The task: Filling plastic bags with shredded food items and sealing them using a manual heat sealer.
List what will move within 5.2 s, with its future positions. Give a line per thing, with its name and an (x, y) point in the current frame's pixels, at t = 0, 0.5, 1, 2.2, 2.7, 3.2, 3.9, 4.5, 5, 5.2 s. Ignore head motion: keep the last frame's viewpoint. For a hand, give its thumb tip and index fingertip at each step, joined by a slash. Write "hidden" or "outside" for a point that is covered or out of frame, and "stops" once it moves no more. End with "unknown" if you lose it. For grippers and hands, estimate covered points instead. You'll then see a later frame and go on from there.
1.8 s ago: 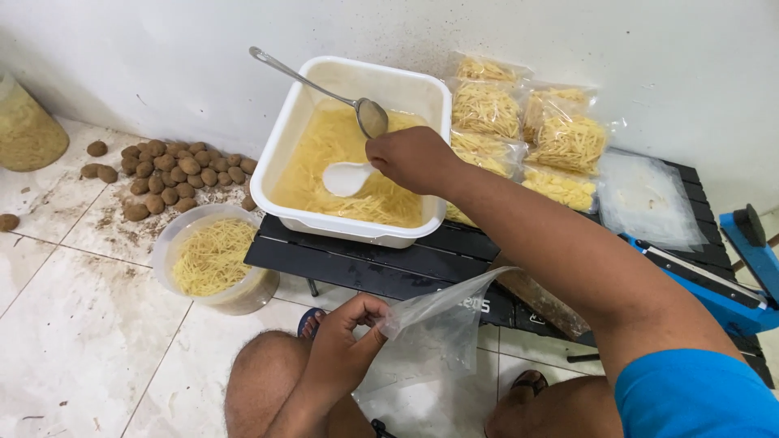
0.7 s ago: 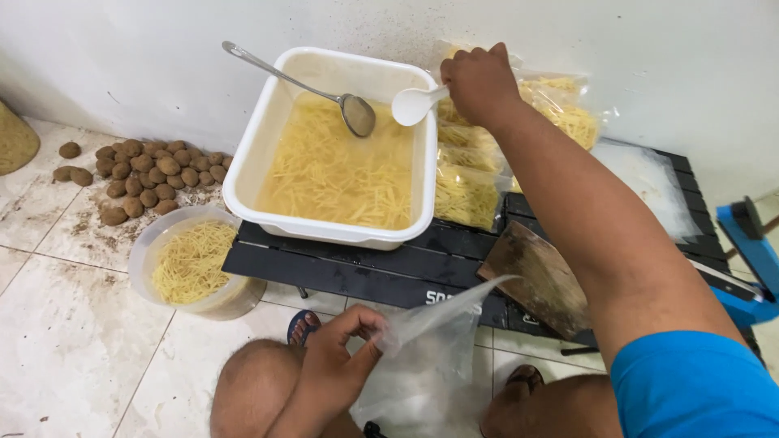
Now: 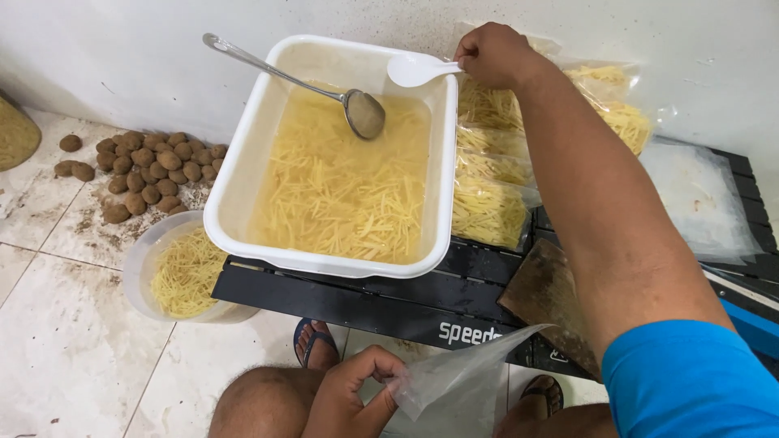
white plastic spoon: (421, 69) (460, 81) (474, 95) stops
clear plastic bag: (453, 387) (459, 394) (439, 400) (465, 421) (465, 383) (452, 331) (475, 273) (494, 282) (486, 279) (488, 280)
left hand: (406, 383)/(405, 382) (405, 385)/(401, 388) (397, 379)/(394, 381) (433, 388)/(421, 378) (409, 399)/(403, 369) (368, 295)/(351, 273) (400, 313)/(396, 295) (404, 300)/(403, 303) (399, 303)/(398, 302) (396, 302)/(398, 302)
right hand: (467, 59)/(459, 70) (500, 89)/(496, 104) (511, 85)/(505, 81) (507, 417)/(506, 397) (566, 360)/(569, 359) (575, 386)/(570, 394) (598, 298)/(594, 308) (608, 317)/(604, 322) (600, 320)/(598, 325) (608, 324)/(603, 327)

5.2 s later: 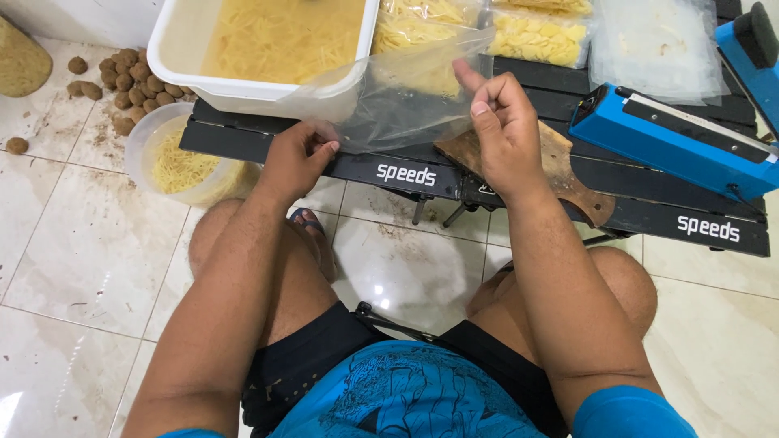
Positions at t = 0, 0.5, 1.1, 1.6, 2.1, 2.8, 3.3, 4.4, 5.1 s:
white plastic spoon: outside outside outside outside outside outside outside (251, 63) (221, 53)
clear plastic bag: (396, 97) (397, 105) (347, 114) (298, 117) (339, 129) (351, 119) (343, 112) stops
left hand: (334, 145)/(335, 145) (338, 153)/(331, 127) (279, 141)/(283, 133) (292, 129)/(291, 97) (284, 137)/(288, 131) (298, 137)/(302, 134) (293, 137)/(279, 148) stops
right hand: (474, 99)/(478, 110) (465, 110)/(470, 120) (387, 119)/(378, 100) (326, 136)/(309, 107) (370, 46)/(362, 48) outside outside (277, 57)/(283, 66) (253, 48)/(259, 58)

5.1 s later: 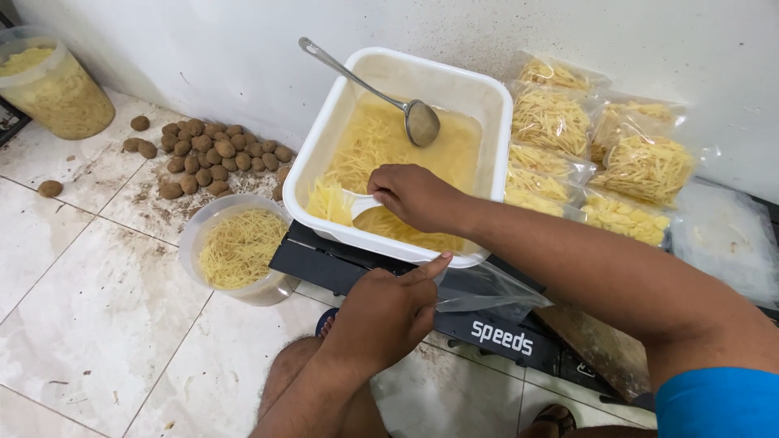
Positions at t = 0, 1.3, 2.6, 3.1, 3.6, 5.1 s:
white plastic spoon: (358, 203) (357, 206) (365, 181) (427, 170) (495, 221) (499, 267)
clear plastic bag: (484, 292) (484, 295) (481, 297) (483, 303) (492, 311) (505, 312)
left hand: (424, 306)/(412, 318) (427, 308)/(413, 316) (423, 314)/(426, 317) (425, 320)/(428, 316) (431, 323)/(434, 316) (452, 306)/(453, 303)
right hand: (377, 193)/(379, 202) (374, 196)/(373, 203) (387, 176)/(388, 181) (454, 171)/(454, 173) (527, 226)/(525, 229) (520, 251)/(521, 250)

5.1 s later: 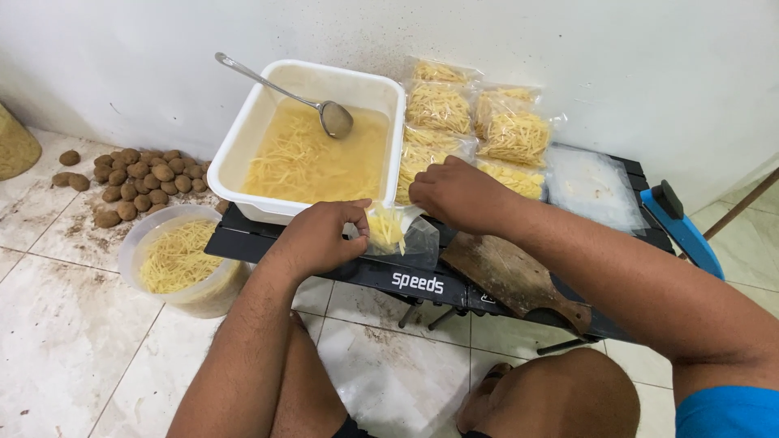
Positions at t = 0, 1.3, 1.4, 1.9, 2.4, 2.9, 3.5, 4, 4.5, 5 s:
white plastic spoon: (405, 217) (409, 169) (409, 154) (340, 144) (295, 165) (288, 178) (351, 162) (308, 185) (294, 181) (335, 158)
right hand: (419, 201)/(422, 201) (451, 150)/(450, 152) (446, 133)/(444, 138) (364, 134)/(356, 132) (305, 156)/(303, 160) (313, 167)/(313, 169) (363, 148)/(361, 153) (312, 179)/(311, 182) (312, 171)/(310, 174) (361, 141)/(355, 145)

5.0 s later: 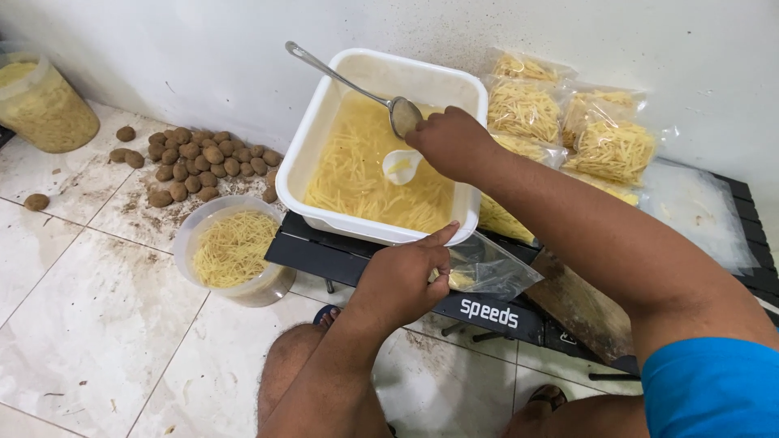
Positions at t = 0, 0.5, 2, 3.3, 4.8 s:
white plastic spoon: (403, 164) (378, 202) (377, 169) (373, 173) (413, 147)
clear plastic bag: (489, 269) (490, 268) (488, 268) (489, 267) (423, 266)
left hand: (440, 282)/(441, 280) (440, 279)/(439, 281) (439, 281)/(438, 280) (439, 280)/(439, 279) (377, 253)/(382, 246)
right hand: (434, 147)/(425, 151) (384, 194)/(383, 197) (391, 162)/(383, 166) (396, 166)/(387, 168) (441, 152)/(431, 149)

